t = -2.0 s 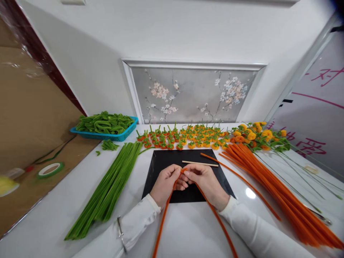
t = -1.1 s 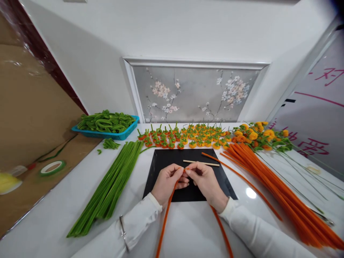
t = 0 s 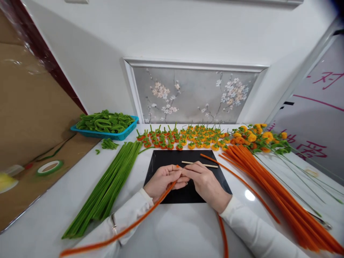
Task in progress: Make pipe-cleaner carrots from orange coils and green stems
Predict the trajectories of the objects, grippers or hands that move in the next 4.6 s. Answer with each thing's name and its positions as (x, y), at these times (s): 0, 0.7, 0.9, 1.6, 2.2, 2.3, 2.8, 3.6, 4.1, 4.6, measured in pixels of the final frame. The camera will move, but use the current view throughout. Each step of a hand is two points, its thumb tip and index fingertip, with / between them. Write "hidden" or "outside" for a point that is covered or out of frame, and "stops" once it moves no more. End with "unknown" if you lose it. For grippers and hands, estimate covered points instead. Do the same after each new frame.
long orange pipe cleaner: (179, 172) (182, 174) (183, 173) (184, 172) (184, 172) (185, 172) (183, 171) (190, 173) (190, 174) (188, 171)
left hand: (184, 173)/(183, 172) (187, 177)/(185, 179) (187, 176)/(186, 176) (182, 166)/(186, 175) (178, 172)/(185, 172) (178, 173)/(186, 172) (183, 166)/(185, 179) (186, 173)/(191, 177) (188, 175)/(188, 187) (184, 171)/(182, 181)
right hand: (190, 173)/(178, 173) (188, 177)/(180, 172) (188, 174)/(185, 174) (192, 169)/(185, 172) (189, 174)/(190, 181) (188, 176)/(190, 182) (190, 168)/(186, 172) (194, 175)/(198, 178) (197, 174)/(197, 179) (192, 167)/(188, 170)

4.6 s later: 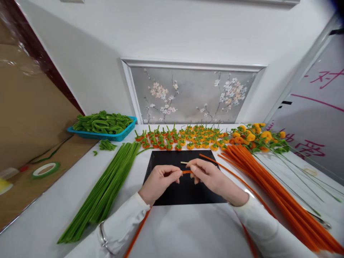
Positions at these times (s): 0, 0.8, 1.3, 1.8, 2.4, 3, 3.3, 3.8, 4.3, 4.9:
long orange pipe cleaner: (187, 172) (184, 174) (183, 172) (182, 177) (185, 177) (184, 175) (184, 173) (183, 167) (183, 166) (193, 157)
left hand: (183, 172)/(181, 182) (180, 175)/(185, 180) (178, 165)/(182, 169) (187, 181)/(184, 191) (182, 177)/(178, 183) (178, 175)/(178, 180) (179, 173)/(181, 176) (173, 171)/(174, 174) (170, 170)/(169, 177) (192, 152)/(191, 160)
right hand: (191, 168)/(187, 171) (190, 173)/(188, 179) (190, 169)/(187, 173) (188, 174)/(187, 178) (190, 179)/(193, 182) (187, 176)/(190, 183) (189, 176)/(192, 182) (202, 164)/(197, 165) (203, 165)/(203, 170) (197, 158)/(192, 156)

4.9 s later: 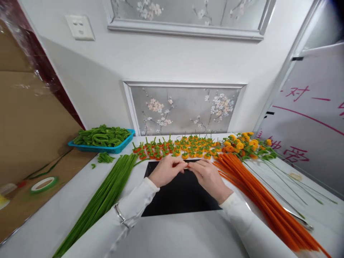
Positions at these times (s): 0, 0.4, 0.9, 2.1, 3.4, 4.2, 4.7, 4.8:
long orange pipe cleaner: (187, 167) (201, 155) (212, 153) (201, 188) (182, 183) (179, 187) (176, 186) (178, 183)
thin wooden stick: (192, 171) (192, 169) (182, 162) (185, 188) (180, 185) (182, 177) (183, 179) (184, 180)
left hand: (185, 162)/(186, 170) (184, 168)/(187, 167) (180, 165)/(182, 169) (177, 192)/(178, 204) (175, 189)/(178, 191) (170, 182)/(176, 178) (172, 184)/(177, 180) (173, 185)/(178, 182)
right hand: (191, 168)/(186, 166) (206, 157)/(199, 154) (212, 157)/(202, 148) (185, 185)/(176, 188) (181, 181)/(180, 182) (181, 193)/(185, 203) (180, 188)/(179, 191) (181, 182)/(179, 184)

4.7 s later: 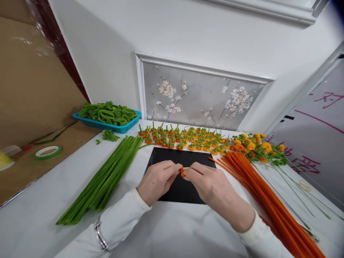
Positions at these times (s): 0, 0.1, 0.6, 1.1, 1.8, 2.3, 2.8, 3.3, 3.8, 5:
thin wooden stick: (189, 168) (190, 170) (196, 180) (183, 162) (187, 167) (185, 165) (185, 167) (184, 166) (182, 163) (192, 180)
left hand: (178, 171)/(184, 168) (180, 173)/(185, 171) (182, 176)/(189, 176) (177, 168)/(179, 172) (179, 174)/(183, 177) (179, 171)/(182, 175) (177, 173)/(179, 176) (178, 173)/(178, 180) (178, 166)/(181, 173) (183, 180)/(187, 179)
right hand: (187, 177)/(186, 180) (190, 171)/(187, 173) (193, 170)/(201, 182) (186, 186)/(194, 196) (189, 163)/(187, 171) (187, 171)/(184, 177) (189, 177)/(190, 186) (188, 177)/(188, 186) (188, 178)/(185, 182) (189, 178)/(198, 192)

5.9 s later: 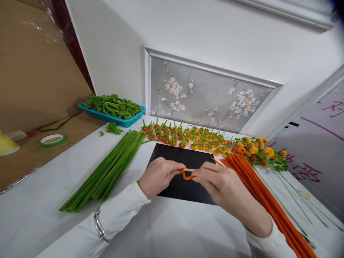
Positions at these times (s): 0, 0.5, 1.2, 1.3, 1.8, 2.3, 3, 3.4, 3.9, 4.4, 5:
long orange pipe cleaner: (185, 177) (192, 176) (190, 168) (188, 171) (183, 177) (188, 176) (188, 173) (188, 172) (187, 176) (190, 173) (190, 176)
thin wooden stick: (187, 170) (191, 184) (186, 160) (182, 160) (182, 163) (187, 175) (189, 173) (182, 164) (183, 167) (189, 178) (190, 177)
left hand: (180, 170)/(186, 167) (186, 180)/(190, 185) (179, 166)/(187, 161) (181, 165)/(185, 164) (180, 167)/(186, 162) (179, 176)/(189, 177) (183, 176)/(192, 175) (186, 170)/(191, 169) (184, 169)/(187, 167) (187, 179)/(192, 179) (186, 177)/(195, 173)
right hand: (197, 176)/(192, 179) (195, 164)/(197, 170) (196, 178)/(203, 189) (195, 181)/(200, 192) (188, 192)/(200, 201) (193, 171)/(191, 176) (195, 175)/(199, 185) (197, 182)/(196, 191) (194, 186)/(200, 198) (198, 165)/(196, 168) (197, 175)/(204, 184)

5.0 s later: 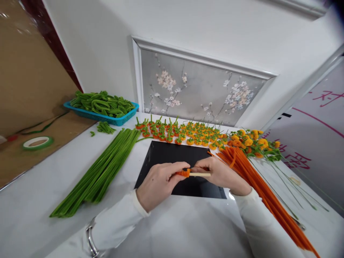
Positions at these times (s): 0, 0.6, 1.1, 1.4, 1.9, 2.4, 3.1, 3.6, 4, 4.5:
long orange pipe cleaner: (186, 173) (183, 174) (188, 176) (189, 177) (186, 175) (181, 163) (184, 163) (182, 164) (184, 171) (189, 179)
thin wooden stick: (186, 174) (179, 167) (187, 174) (186, 180) (186, 175) (178, 164) (178, 169) (177, 162) (182, 171) (188, 180)
left hand: (182, 174)/(191, 170) (179, 168)/(186, 169) (183, 175)/(190, 174) (184, 180)/(190, 182) (181, 179)/(187, 182) (185, 168)/(187, 164) (184, 169)/(188, 161) (183, 164)/(184, 164) (183, 175)/(190, 173) (187, 182)/(190, 184)
right hand: (193, 171)/(200, 180) (193, 180)/(198, 190) (193, 168)/(191, 173) (190, 165)/(191, 170) (188, 170)/(204, 178) (190, 172)/(197, 182) (193, 171)/(198, 183) (193, 171)/(190, 174) (191, 168)/(189, 170) (190, 168)/(195, 174)

